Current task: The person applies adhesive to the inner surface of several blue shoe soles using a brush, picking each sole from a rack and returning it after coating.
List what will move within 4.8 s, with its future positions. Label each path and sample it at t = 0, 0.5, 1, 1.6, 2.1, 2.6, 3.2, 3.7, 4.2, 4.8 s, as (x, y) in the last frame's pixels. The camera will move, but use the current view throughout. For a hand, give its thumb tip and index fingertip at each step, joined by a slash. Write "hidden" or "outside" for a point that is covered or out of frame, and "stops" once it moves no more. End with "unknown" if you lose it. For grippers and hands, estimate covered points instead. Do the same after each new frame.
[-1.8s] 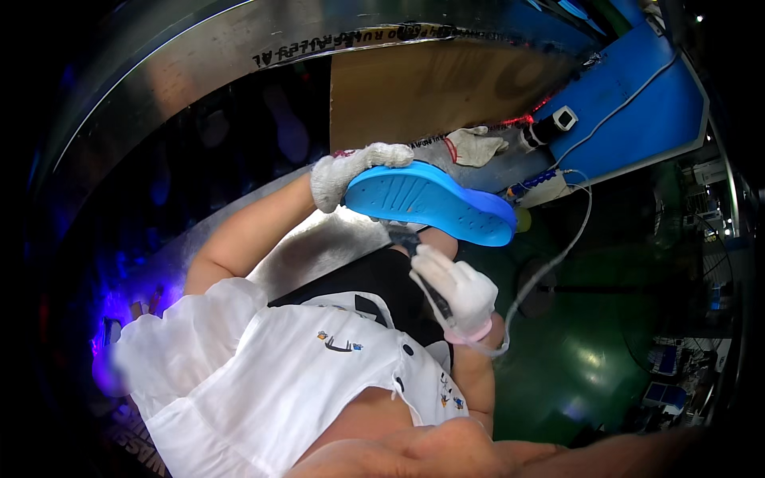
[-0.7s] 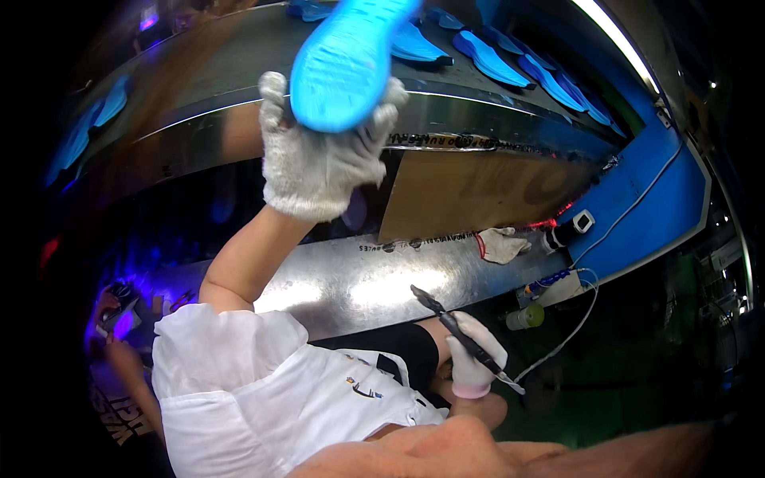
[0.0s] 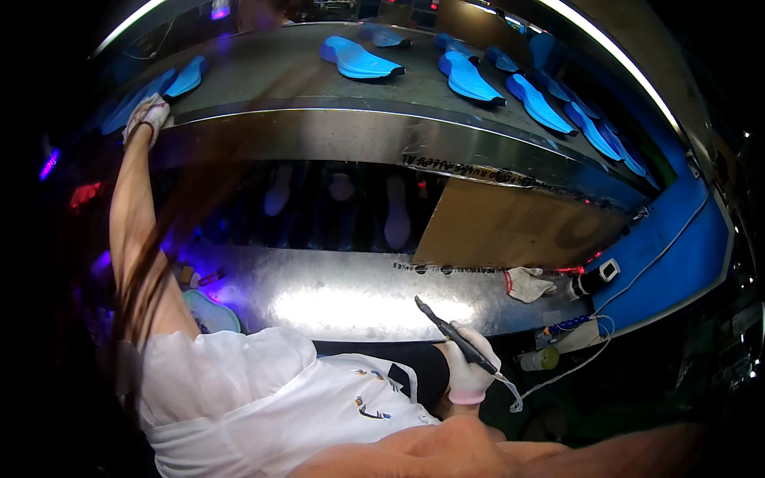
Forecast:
black adhesive brush with hose: (454, 336) (455, 343) (501, 353) (501, 352) (472, 329) (498, 333) (472, 340) (432, 353) (436, 360) (466, 359)
blue shoe sole: (185, 79) (196, 69) (367, 148) (431, 290) (456, 302) (462, 303) (459, 287) (467, 314) (467, 330) (465, 319)
left hand: (162, 93)/(158, 85) (190, 85)/(187, 77) (354, 229)/(368, 223) (403, 267)/(426, 287) (428, 279)/(462, 301) (433, 284)/(466, 304) (428, 266)/(469, 288) (464, 269)/(478, 302) (470, 286)/(472, 305) (459, 289)/(479, 287)
right hand: (446, 341)/(458, 328) (446, 348)/(456, 336) (495, 352)/(505, 345) (503, 351)/(506, 347) (464, 318)/(471, 317) (487, 323)/(494, 322) (451, 335)/(461, 330) (428, 355)/(432, 342) (433, 361)/(437, 350) (458, 360)/(466, 349)

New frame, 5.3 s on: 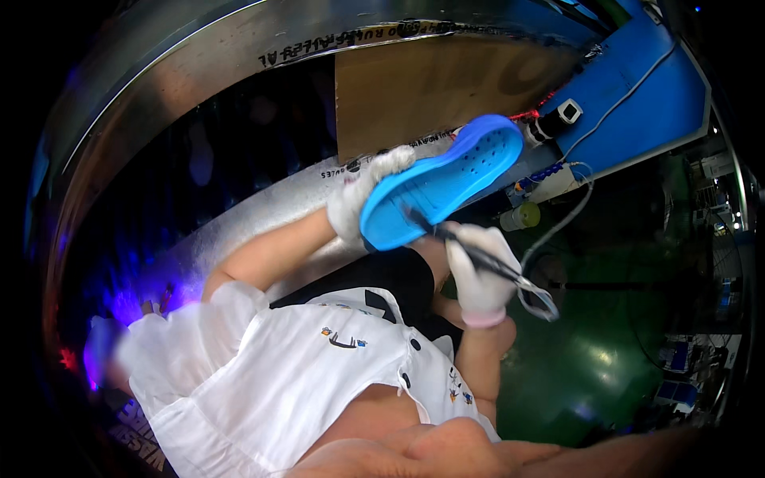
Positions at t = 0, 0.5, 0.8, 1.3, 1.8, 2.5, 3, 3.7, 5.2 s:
black adhesive brush with hose: (466, 249) (482, 257) (453, 243) (448, 241) (449, 242) (482, 226) (454, 235) (451, 209) (411, 249)
blue shoe sole: (440, 183) (272, 49) outside stops
blue shoe sole: hidden hidden hidden hidden (90, 62) (381, 196) (391, 194) (421, 197) (433, 212)
left hand: (401, 150)/(445, 188) (160, 41)/(322, 33) unknown
right hand: (446, 246)/(455, 234) (473, 266)/(487, 253) (442, 247)/(454, 231) (438, 245)/(447, 229) (441, 247)/(450, 232) (493, 229)/(491, 222) (464, 234)/(461, 228) (435, 204)/(446, 197) (406, 257)/(407, 239)

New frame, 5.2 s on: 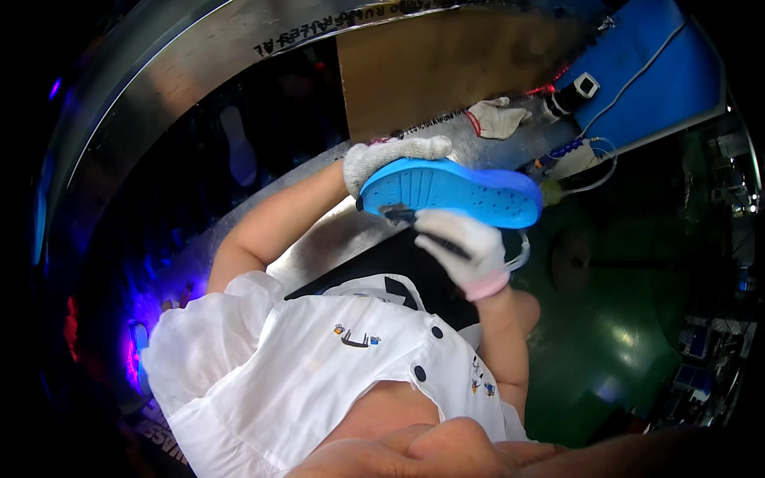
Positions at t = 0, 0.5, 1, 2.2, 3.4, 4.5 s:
black adhesive brush with hose: (430, 233) (454, 234) (481, 238) (474, 234) (450, 213) (487, 216)
blue shoe sole: (451, 194) (447, 191) (443, 171) (174, 1) stops
left hand: (441, 131)/(452, 175) (437, 146)/(453, 162) (422, 127)/(455, 141) (137, 41)/outside unknown
right hand: (425, 241)/(425, 223) (443, 233)/(443, 217) (466, 237)/(471, 224) (467, 243)/(477, 223) (447, 224)/(452, 209) (480, 215)/(486, 204)

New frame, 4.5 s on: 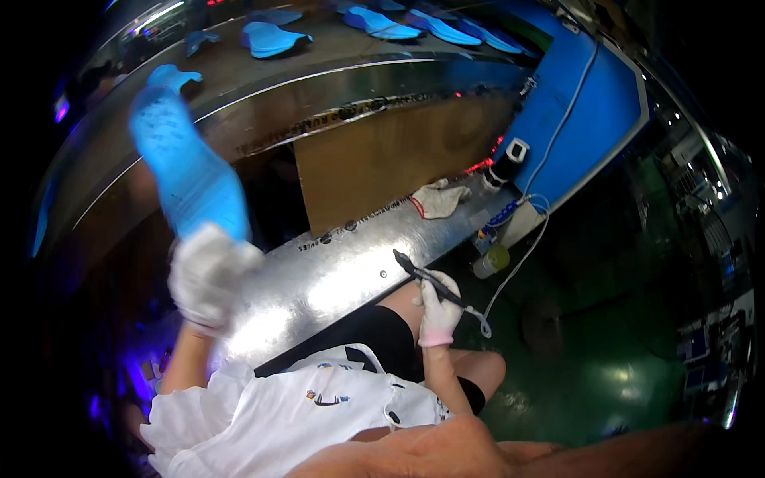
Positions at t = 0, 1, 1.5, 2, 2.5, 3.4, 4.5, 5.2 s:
black adhesive brush with hose: (430, 282) (410, 259) (402, 274) (409, 283) (374, 311) (391, 318) (401, 317) (423, 304)
blue shoe sole: (189, 173) (368, 260) (385, 257) (376, 242) (393, 241) (394, 265) (398, 241) (353, 221)
left hand: (240, 269)/(230, 249) (342, 259)/(386, 274) (348, 256)/(387, 259) (333, 248)/(380, 246) (354, 211)/(401, 232) (378, 220)/(392, 254) (359, 196)/(394, 216) (287, 206)/(351, 212)
right hand: (424, 282)/(428, 272) (409, 254)/(405, 262) (387, 267)/(395, 259) (389, 287)/(392, 277) (374, 316)/(373, 304) (385, 318)/(383, 302) (385, 312)/(384, 296) (407, 311)/(416, 295)

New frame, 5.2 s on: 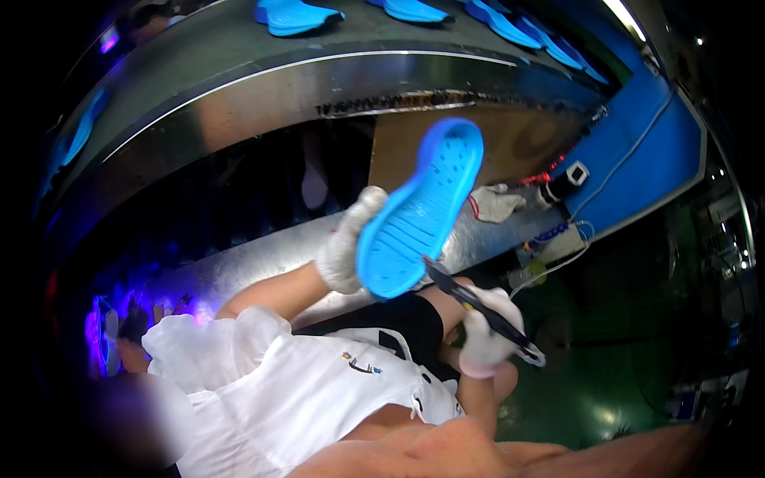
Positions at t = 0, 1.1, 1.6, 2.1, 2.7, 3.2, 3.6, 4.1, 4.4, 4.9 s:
black adhesive brush with hose: (478, 306) (462, 294) (466, 286) (494, 277) (467, 267) (459, 265) (414, 299) (442, 296) (434, 298) (434, 313)
blue shoe sole: (421, 209) (349, 11) stops
blue shoe sole: (86, 123) (88, 120) (116, 96) (392, 247) (412, 254) (439, 258) (436, 240) (436, 230) (446, 229) (448, 273)
left hand: (371, 183)/(428, 202) (93, 127)/(82, 123) (146, 94)/(140, 85) (381, 291)/(383, 277) (387, 236)/(427, 261) (399, 235)/(445, 248) (396, 229)/(450, 248) (395, 204)/(450, 222) (414, 188)/(462, 217) (449, 225)/(452, 248)
right hand: (461, 309)/(473, 296) (452, 295)/(461, 282) (466, 287)/(469, 276) (498, 279)/(502, 272) (476, 267)/(475, 265) (449, 264)/(459, 258) (423, 289)/(430, 281) (432, 288)/(443, 281) (427, 295)/(432, 286) (415, 308)/(416, 295)

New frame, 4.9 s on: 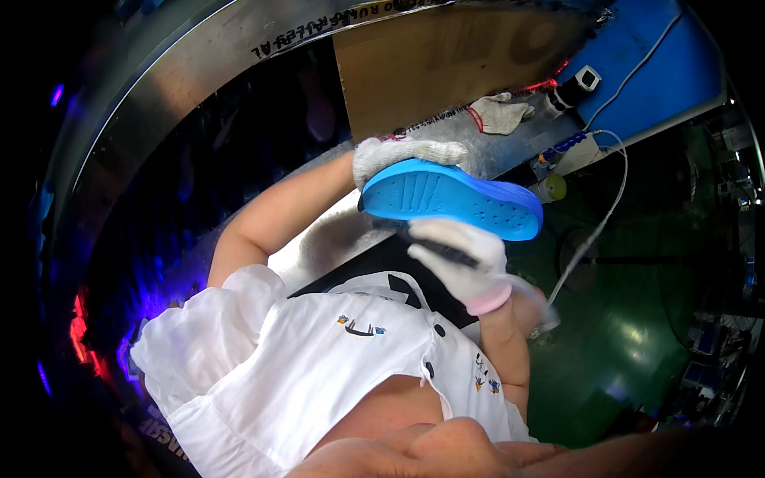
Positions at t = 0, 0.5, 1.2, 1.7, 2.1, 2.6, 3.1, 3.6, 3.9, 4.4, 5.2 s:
black adhesive brush with hose: (440, 250) (433, 260) (445, 248) (494, 228) (478, 244) (516, 238) (490, 224) (489, 216) (474, 213) (470, 211) (516, 201)
blue shoe sole: (452, 200) (441, 198) (430, 169) (422, 150) (439, 143) (285, 36) (127, 15) stops
left hand: (444, 143)/(454, 169) (437, 159)/(462, 157) (406, 130)/(437, 119) (399, 86)/(431, 111) (401, 89)/(455, 132) (183, 55)/(344, 16) outside outside unknown
right hand: (417, 247)/(415, 232) (432, 256)/(427, 241) (447, 251)/(443, 236) (479, 233)/(486, 220) (457, 238)/(466, 220) (498, 248)/(519, 227) (479, 233)/(494, 213) (474, 228)/(484, 207) (470, 225)/(478, 202) (462, 220)/(470, 201) (514, 208)/(519, 193)

